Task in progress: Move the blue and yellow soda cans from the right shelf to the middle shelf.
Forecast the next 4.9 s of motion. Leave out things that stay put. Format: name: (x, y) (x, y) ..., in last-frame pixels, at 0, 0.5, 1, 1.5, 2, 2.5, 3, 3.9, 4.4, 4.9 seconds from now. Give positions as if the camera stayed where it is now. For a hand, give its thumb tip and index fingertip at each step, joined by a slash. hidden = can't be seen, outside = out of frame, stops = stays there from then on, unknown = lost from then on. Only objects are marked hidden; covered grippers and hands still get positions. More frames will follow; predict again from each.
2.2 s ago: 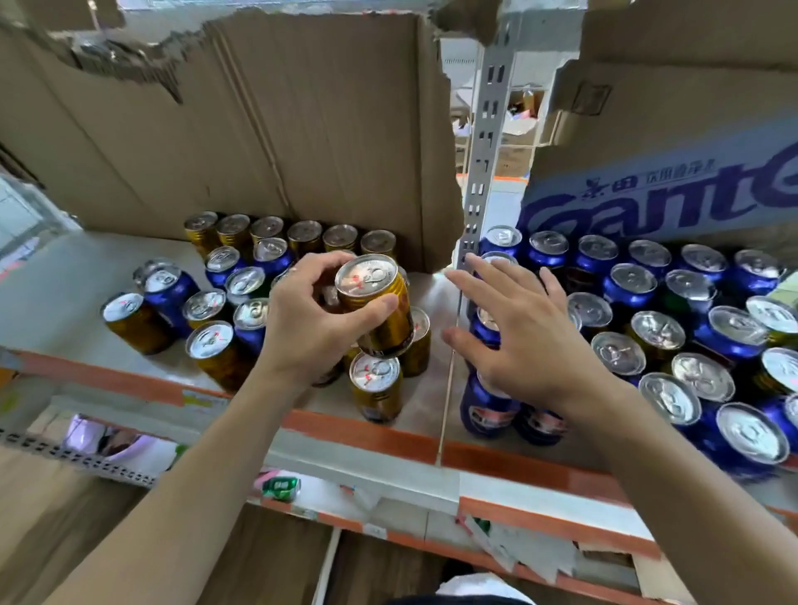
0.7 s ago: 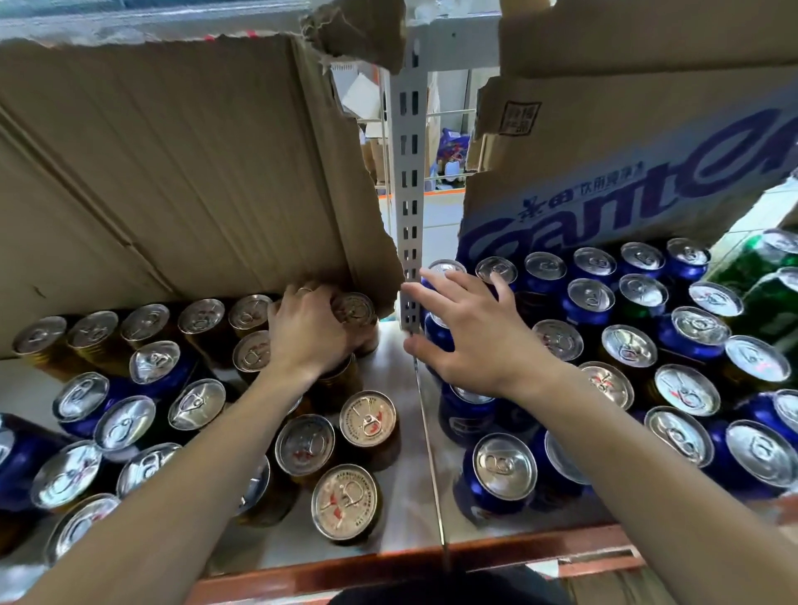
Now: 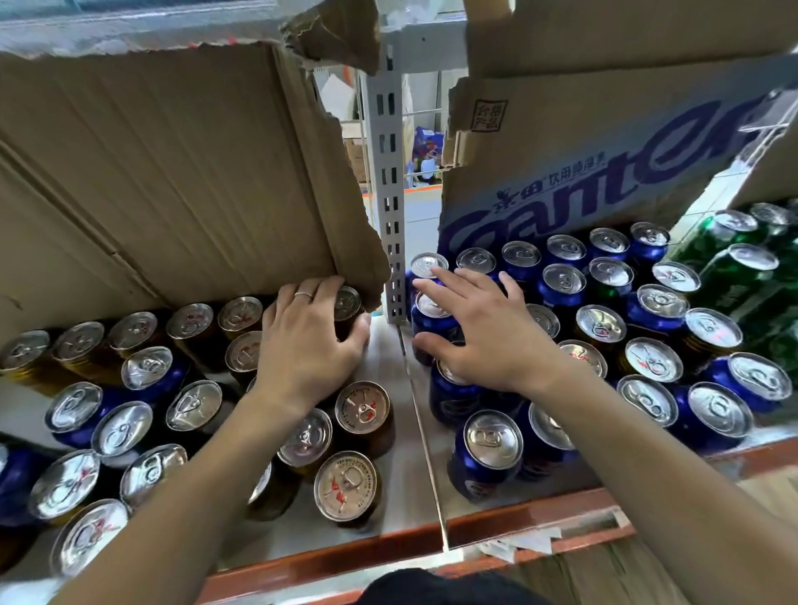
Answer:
left hand: (364, 312)/(340, 280) (446, 333)/(433, 289) (539, 371)/(529, 305) (765, 489)/(730, 393) outside outside outside outside outside outside
right hand: (414, 332)/(415, 273) (511, 337)/(527, 271) (577, 382)/(601, 307) outside outside outside outside outside outside outside

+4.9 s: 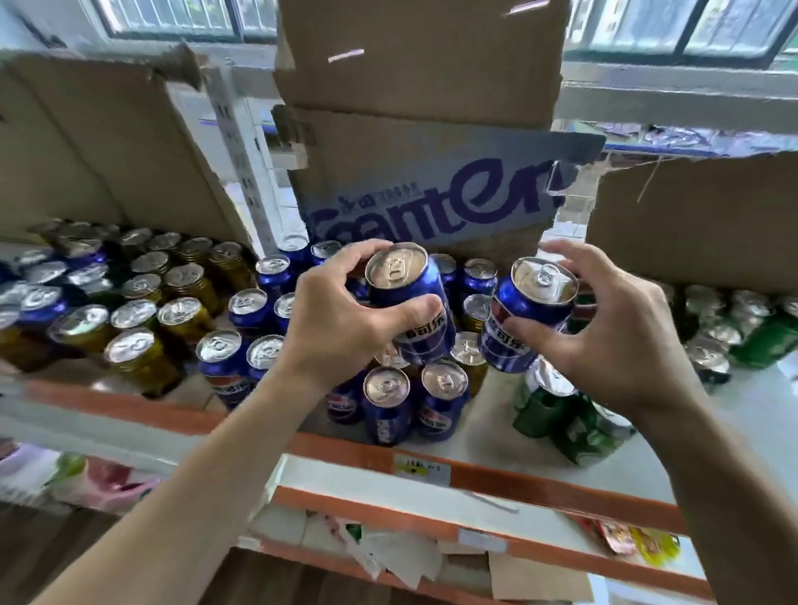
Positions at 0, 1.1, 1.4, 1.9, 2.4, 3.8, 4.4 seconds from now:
blue Pepsi can: (410, 299) (236, 250) (257, 241) (294, 254) (308, 278) stops
blue Pepsi can: (526, 314) (304, 264) (277, 298) (257, 334) (265, 374) (278, 349) (273, 343)
blue Pepsi can: (267, 362) (267, 362) (267, 362) (267, 362) (267, 362) (257, 348) (255, 354)
left hand: (436, 301)/(398, 248) (244, 250)/(217, 210) (273, 242)/(244, 202) (304, 262)/(290, 227) (308, 273)/(308, 244) (246, 357)/(253, 341) (241, 368)/(246, 341)
right hand: (505, 330)/(539, 245) (298, 282)/(321, 215) (269, 318)/(292, 253) (260, 359)/(273, 295) (264, 407)/(274, 353) (285, 382)/(305, 339) (274, 382)/(306, 336)

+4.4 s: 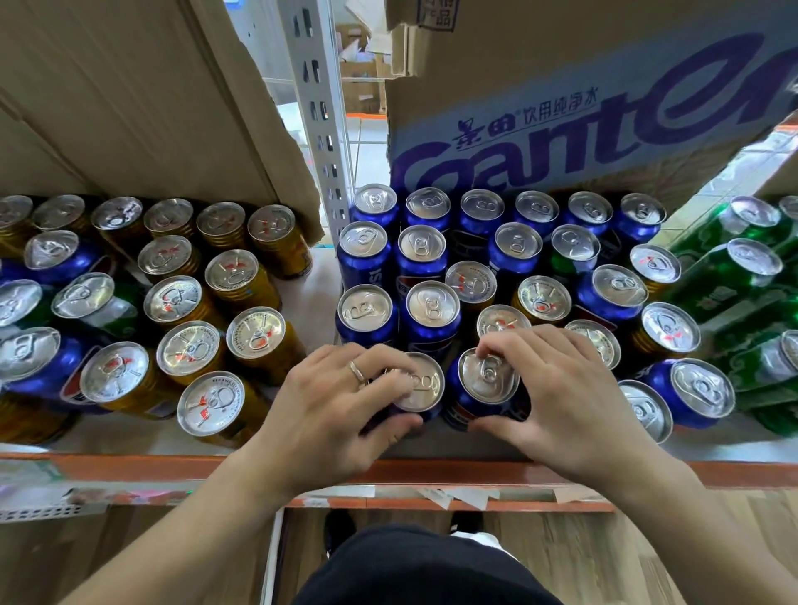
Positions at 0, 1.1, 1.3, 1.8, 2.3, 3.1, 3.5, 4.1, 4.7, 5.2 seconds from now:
blue Pepsi can: (481, 388) (436, 382) stops
blue Pepsi can: (414, 388) (381, 396) stops
gold Red Bull can: (662, 336) (662, 336) (662, 336) (662, 336) (662, 336) (662, 336) (662, 336) (652, 327) outside outside
gold Red Bull can: (541, 306) (541, 306) (541, 306) (541, 306) (541, 306) (541, 306) (541, 306) hidden hidden (573, 290)
left hand: (420, 420)/(409, 378) (509, 440)/(493, 368) (510, 425)/(509, 372) (503, 412)/(502, 371) (480, 439)/(444, 384) (438, 365)/(421, 297) (557, 325)/(550, 271) (580, 308)/(554, 301) (570, 311)/(566, 313) (609, 287)/(594, 266)
right hand: (472, 431)/(481, 350) (590, 459)/(618, 367) (642, 470)/(657, 381) (622, 456)/(638, 372) (620, 477)/(609, 352) (554, 382)/(573, 304) (667, 350)/(696, 285) (646, 341)/(637, 307) outside outside

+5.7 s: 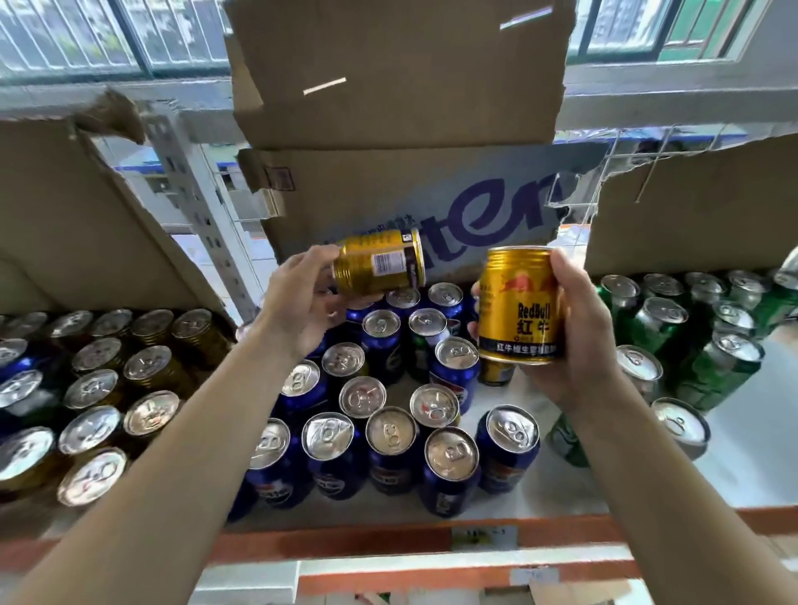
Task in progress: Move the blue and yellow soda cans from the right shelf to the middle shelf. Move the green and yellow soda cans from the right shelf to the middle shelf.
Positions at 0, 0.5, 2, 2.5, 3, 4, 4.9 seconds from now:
gold Red Bull can: (520, 304) (483, 302) outside outside outside outside outside
gold Red Bull can: (378, 261) (350, 277) outside outside outside outside outside
left hand: (342, 254)/(345, 256) (318, 252)/(368, 256) outside outside outside outside outside
right hand: (544, 253)/(488, 264) (519, 257)/(461, 264) outside outside outside outside outside

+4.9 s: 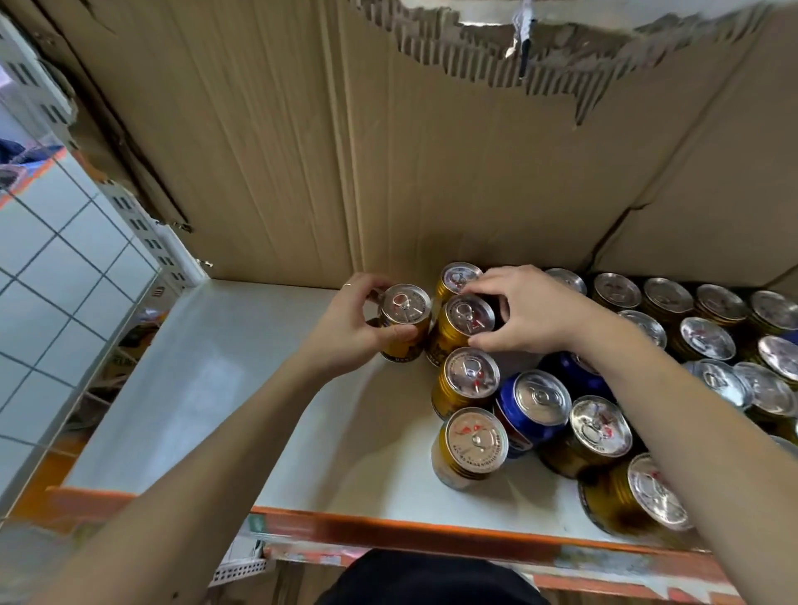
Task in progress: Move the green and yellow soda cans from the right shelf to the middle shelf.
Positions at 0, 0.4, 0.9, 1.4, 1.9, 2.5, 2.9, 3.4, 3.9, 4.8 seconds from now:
gold Red Bull can: (461, 327) (481, 329) (499, 326) (499, 326) (499, 326) (499, 326) (499, 326) (499, 326) (499, 326) hidden
blue Pepsi can: (531, 409) (531, 409) (531, 409) (546, 394) (496, 348) (455, 316) (462, 329) (488, 338) (610, 399) outside
blue Pepsi can: (576, 372) (576, 372) (576, 372) (586, 359) (571, 367) (556, 346) (673, 322) (676, 356) (781, 450) outside
left hand: (415, 329)/(396, 290) (427, 341)/(405, 298) (548, 430)/(528, 336) (563, 426)/(553, 346) (461, 265)/(529, 299) (419, 251)/(482, 279) (424, 265)/(501, 294) (460, 294)/(524, 306) (583, 338)/(657, 372) outside
right hand: (465, 344)/(459, 291) (467, 336)/(490, 303) (597, 347)/(583, 317) (582, 384)/(582, 307) (561, 387)/(566, 325) (551, 352)/(567, 302) (781, 265)/(633, 267) (748, 301)/(593, 293) outside/(783, 392) unknown

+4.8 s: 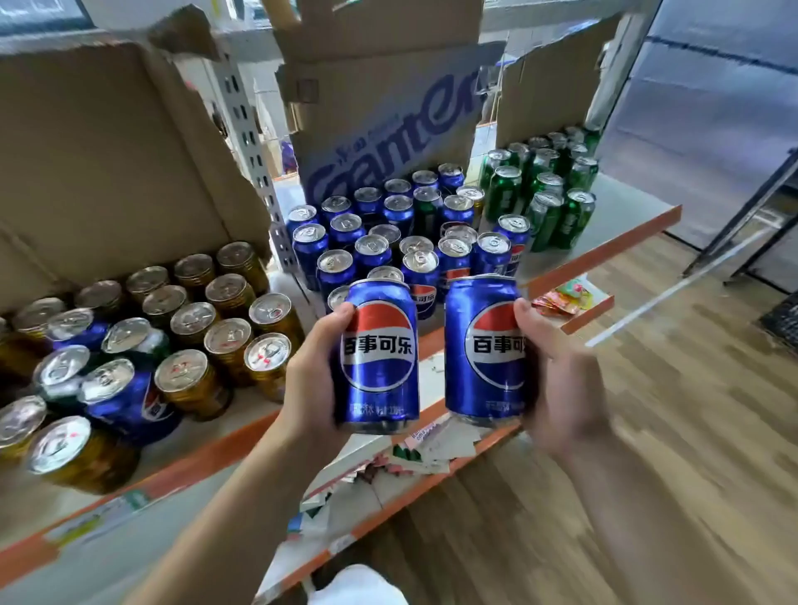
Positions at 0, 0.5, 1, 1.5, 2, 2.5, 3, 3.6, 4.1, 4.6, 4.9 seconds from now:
blue Pepsi can: (378, 355) (422, 257) (449, 172) (445, 177) (440, 188) (436, 210) (434, 221) stops
blue Pepsi can: (486, 348) (507, 238) (522, 161) (508, 165) (495, 188) (495, 200) (491, 207) stops
left hand: (358, 308)/(390, 318) (421, 206)/(428, 226) (458, 148)/(448, 142) (451, 173)/(439, 146) (454, 185)/(429, 161) (449, 216)/(433, 189) (456, 225)/(429, 202) (444, 228)/(429, 199) (447, 223)/(426, 197) (393, 217)/(374, 207) (408, 197)/(392, 180)
right hand: (513, 310)/(469, 307) (523, 195)/(493, 203) (532, 129)/(516, 125) (509, 165)/(496, 141) (495, 190)/(482, 163) (497, 208)/(482, 177) (497, 215)/(477, 186) (497, 219)/(476, 198) (499, 217)/(474, 197) (482, 183)/(473, 172) (470, 191)/(451, 178)

